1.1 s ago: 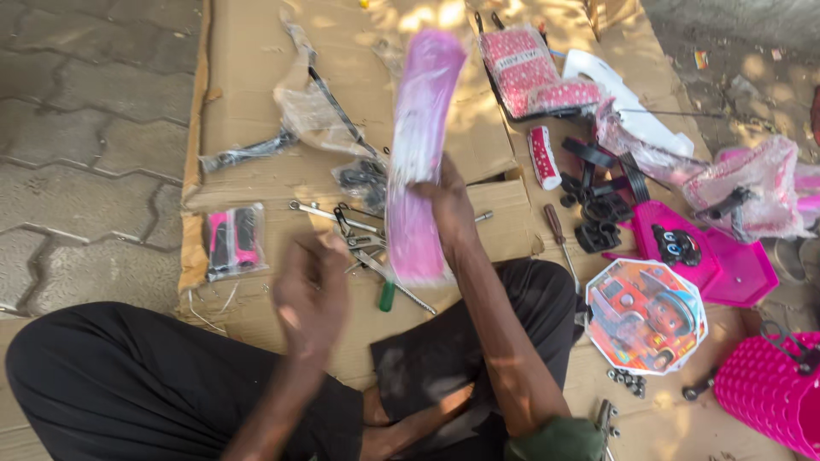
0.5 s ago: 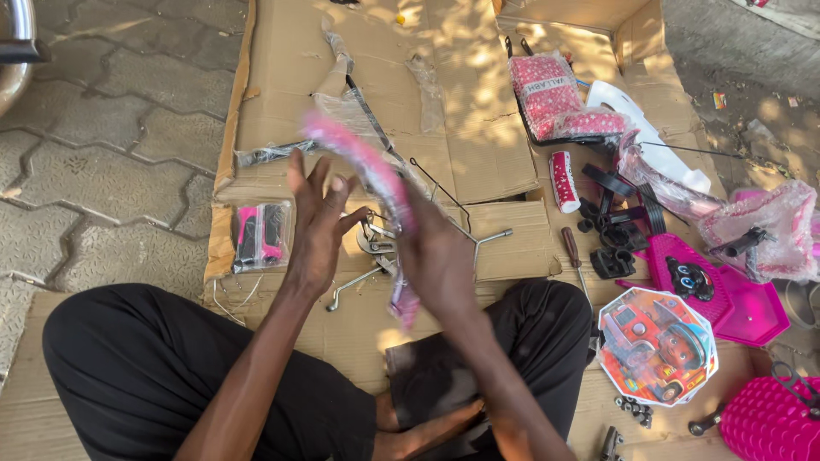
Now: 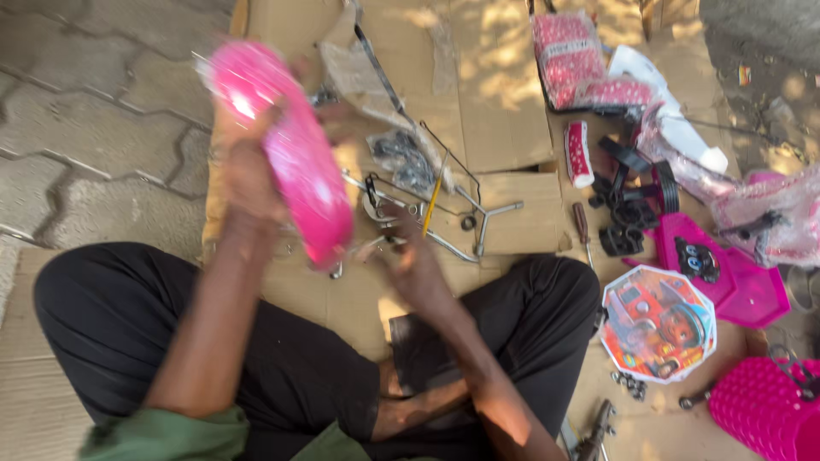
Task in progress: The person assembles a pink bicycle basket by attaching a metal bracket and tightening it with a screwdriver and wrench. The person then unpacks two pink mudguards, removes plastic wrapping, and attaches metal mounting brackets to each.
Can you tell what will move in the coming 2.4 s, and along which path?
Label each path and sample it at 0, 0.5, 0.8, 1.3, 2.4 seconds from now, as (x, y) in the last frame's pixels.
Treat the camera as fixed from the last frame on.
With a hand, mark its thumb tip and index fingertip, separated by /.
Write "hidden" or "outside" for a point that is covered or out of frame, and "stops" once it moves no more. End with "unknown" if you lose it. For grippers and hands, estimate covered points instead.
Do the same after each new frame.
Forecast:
pink mudguard in plastic wrap: (292, 154) (316, 156) (348, 164) (392, 182) (372, 170)
screwdriver with green handle and yellow shaft: (427, 220) (416, 215) (523, 151) (504, 64) (474, 87)
left hand: (277, 102)/(290, 69) (297, 98)/(316, 78) (353, 105)/(351, 66) (420, 123)/(421, 113) (392, 99)/(391, 89)
right hand: (373, 258)/(388, 206) (437, 265)/(416, 247) (561, 126)/(586, 95) outside outside

